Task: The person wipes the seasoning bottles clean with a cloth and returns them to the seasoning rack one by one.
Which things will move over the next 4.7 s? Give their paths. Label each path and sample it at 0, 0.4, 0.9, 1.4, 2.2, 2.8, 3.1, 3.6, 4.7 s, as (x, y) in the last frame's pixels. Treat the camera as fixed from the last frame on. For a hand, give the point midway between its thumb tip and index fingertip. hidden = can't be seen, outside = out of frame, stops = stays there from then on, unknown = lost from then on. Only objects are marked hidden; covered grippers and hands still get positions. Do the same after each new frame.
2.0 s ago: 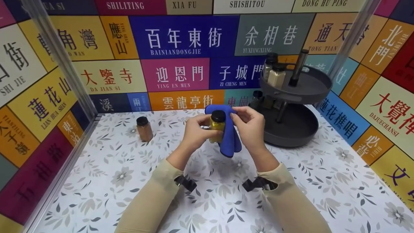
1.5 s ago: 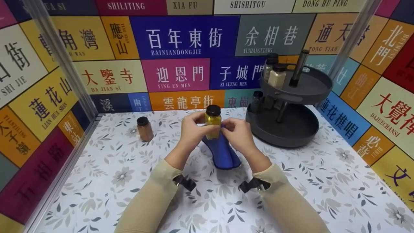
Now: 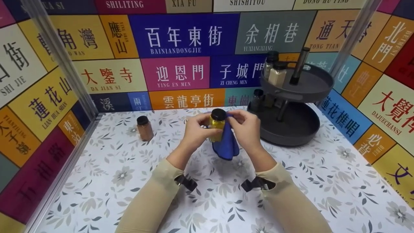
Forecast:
blue cloth: (227, 138) (231, 131) (221, 149) (227, 133) (219, 148) (231, 130) (227, 138) (220, 150) (220, 149)
right hand: (231, 112) (236, 107) (224, 123) (233, 109) (223, 122) (237, 106) (231, 111) (226, 122) (224, 121)

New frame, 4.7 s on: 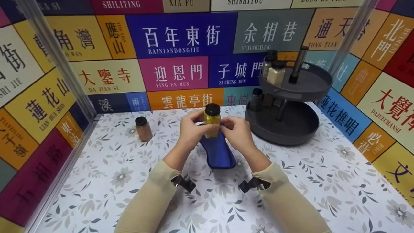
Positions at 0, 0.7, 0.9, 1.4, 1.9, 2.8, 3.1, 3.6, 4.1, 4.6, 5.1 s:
yellow seasoning bottle with black cap: (212, 121) (218, 126) (217, 126) (211, 120) (217, 125) (213, 119) (219, 126) (214, 121) (216, 123) (211, 135) (206, 138)
blue cloth: (219, 149) (231, 130) (229, 132) (217, 151) (228, 134) (219, 146) (230, 131) (225, 142) (227, 140) (231, 127) (234, 126)
left hand: (218, 113) (226, 119) (225, 118) (218, 112) (224, 117) (219, 112) (226, 118) (221, 114) (224, 116) (216, 131) (210, 133)
right hand: (223, 121) (236, 106) (233, 107) (222, 122) (233, 108) (224, 118) (235, 106) (227, 114) (230, 113) (243, 103) (248, 101)

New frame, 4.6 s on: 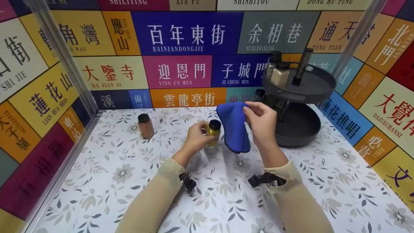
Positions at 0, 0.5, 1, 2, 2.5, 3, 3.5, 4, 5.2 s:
yellow seasoning bottle with black cap: (213, 134) (208, 137) (210, 140) (216, 120) (221, 124) (222, 124) (218, 121) (221, 125) (223, 126)
blue cloth: (234, 127) (237, 125) (234, 127) (224, 145) (233, 138) (233, 137) (226, 146) (234, 128) (237, 129)
left hand: (218, 130) (212, 132) (215, 136) (223, 114) (228, 119) (229, 119) (225, 115) (229, 119) (230, 120)
right hand: (247, 103) (252, 101) (248, 103) (228, 117) (236, 110) (236, 109) (230, 116) (241, 105) (243, 105)

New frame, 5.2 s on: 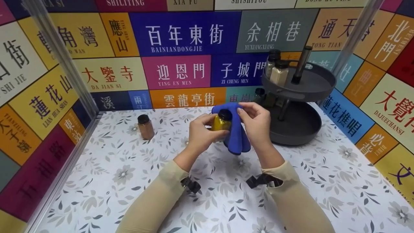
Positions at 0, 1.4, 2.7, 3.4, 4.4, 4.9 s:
blue cloth: (236, 128) (233, 136) (230, 139) (230, 135) (224, 148) (232, 128)
left hand: (229, 119) (228, 118) (226, 116) (227, 116) (223, 112) (227, 117)
right hand: (241, 104) (235, 108) (233, 111) (235, 109) (226, 119) (238, 105)

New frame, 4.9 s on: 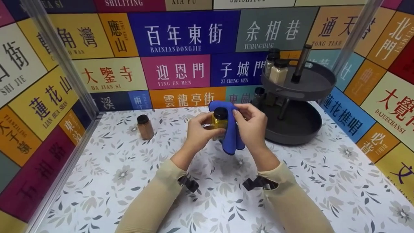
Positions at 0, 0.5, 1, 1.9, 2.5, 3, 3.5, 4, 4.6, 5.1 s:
yellow seasoning bottle with black cap: (219, 124) (215, 119) (220, 123) (219, 122) (220, 124) (221, 123) (220, 125) (213, 133) (209, 140) (212, 141)
blue cloth: (231, 128) (223, 148) (232, 128) (227, 145) (232, 139) (227, 146) (232, 135) (234, 128) stops
left hand: (226, 117) (222, 112) (227, 117) (225, 115) (227, 118) (228, 117) (227, 120) (218, 129) (215, 135) (216, 136)
right hand: (237, 105) (225, 121) (237, 105) (230, 116) (233, 112) (230, 117) (238, 108) (246, 103) (251, 101) (247, 103)

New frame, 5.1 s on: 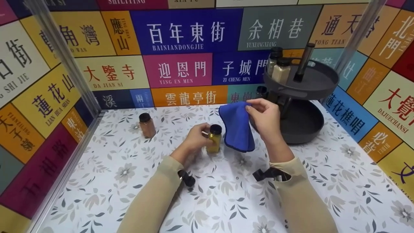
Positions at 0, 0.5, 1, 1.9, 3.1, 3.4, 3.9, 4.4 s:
yellow seasoning bottle with black cap: (214, 139) (223, 126) (221, 121) (219, 119) (219, 119) (224, 124) (217, 117) (222, 120)
blue cloth: (237, 126) (236, 139) (232, 142) (226, 152) (227, 147) (237, 128) (226, 145) (234, 126)
left hand: (218, 134) (229, 121) (226, 115) (225, 111) (224, 111) (230, 116) (223, 108) (228, 115)
right hand: (249, 102) (236, 112) (234, 113) (228, 122) (230, 118) (241, 104) (230, 117) (239, 104)

